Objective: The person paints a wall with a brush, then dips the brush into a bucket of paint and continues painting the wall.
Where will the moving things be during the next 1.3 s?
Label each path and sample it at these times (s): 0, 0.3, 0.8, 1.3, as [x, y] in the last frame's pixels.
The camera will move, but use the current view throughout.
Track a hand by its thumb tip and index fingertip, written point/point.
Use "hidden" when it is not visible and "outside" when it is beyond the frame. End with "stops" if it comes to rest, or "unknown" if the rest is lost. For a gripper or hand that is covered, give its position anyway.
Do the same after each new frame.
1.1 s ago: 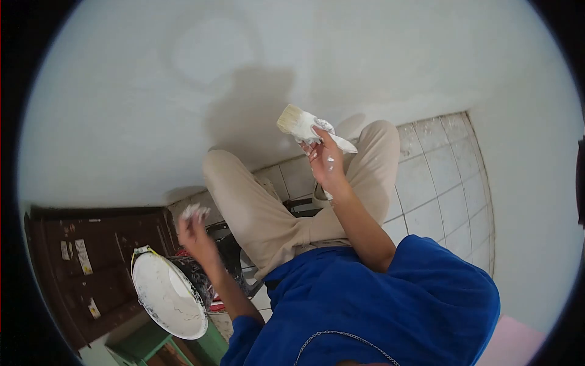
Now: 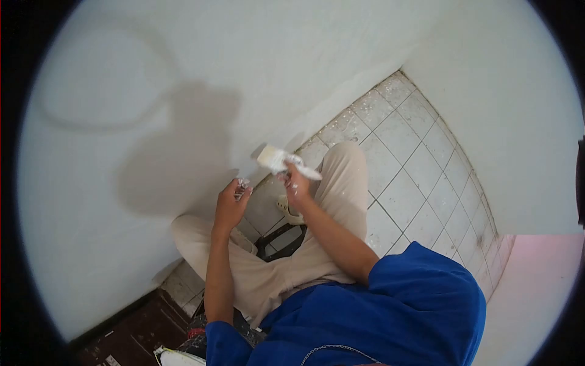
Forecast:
white paint-covered paintbrush: [284, 162] [272, 166] [265, 168] [264, 162]
left hand: [249, 188]/[246, 186] [245, 194]/[240, 192] [247, 197]/[240, 195] [251, 200]/[243, 199]
right hand: [286, 160]/[288, 158] [274, 166]/[273, 163] [267, 167]/[267, 165] [264, 163]/[264, 159]

